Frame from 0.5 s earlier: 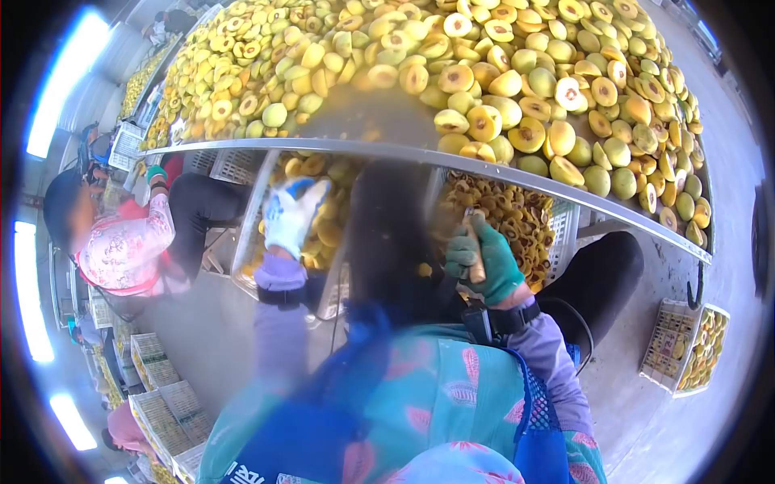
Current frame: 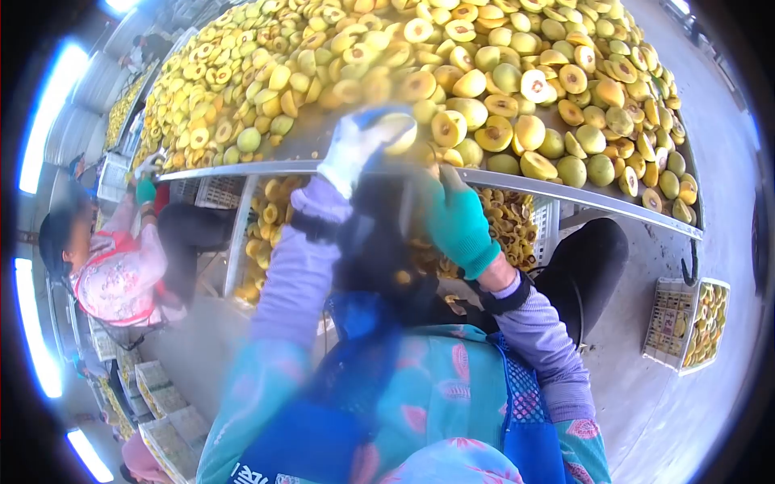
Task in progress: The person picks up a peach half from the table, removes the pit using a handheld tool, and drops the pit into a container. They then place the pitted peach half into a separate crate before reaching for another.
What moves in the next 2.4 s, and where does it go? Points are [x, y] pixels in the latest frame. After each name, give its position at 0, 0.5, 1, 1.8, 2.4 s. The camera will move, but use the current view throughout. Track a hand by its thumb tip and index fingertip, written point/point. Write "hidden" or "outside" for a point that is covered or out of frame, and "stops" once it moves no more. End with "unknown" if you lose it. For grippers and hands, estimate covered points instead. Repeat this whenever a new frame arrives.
wooden-handled pitting tool: [432, 173] [412, 191] [401, 213] [381, 255] [449, 239]
yellow peach half: [398, 133] [406, 162] [416, 174] [379, 202] hidden
left hand: [402, 131]/[402, 112] [414, 167]/[408, 138] [418, 180]/[421, 156] [359, 185]/[385, 187] [452, 137]/[456, 113]
right hand: [426, 195]/[425, 176] [414, 209]/[408, 188] [400, 220]/[397, 202] [385, 217]/[371, 253] [457, 205]/[441, 227]

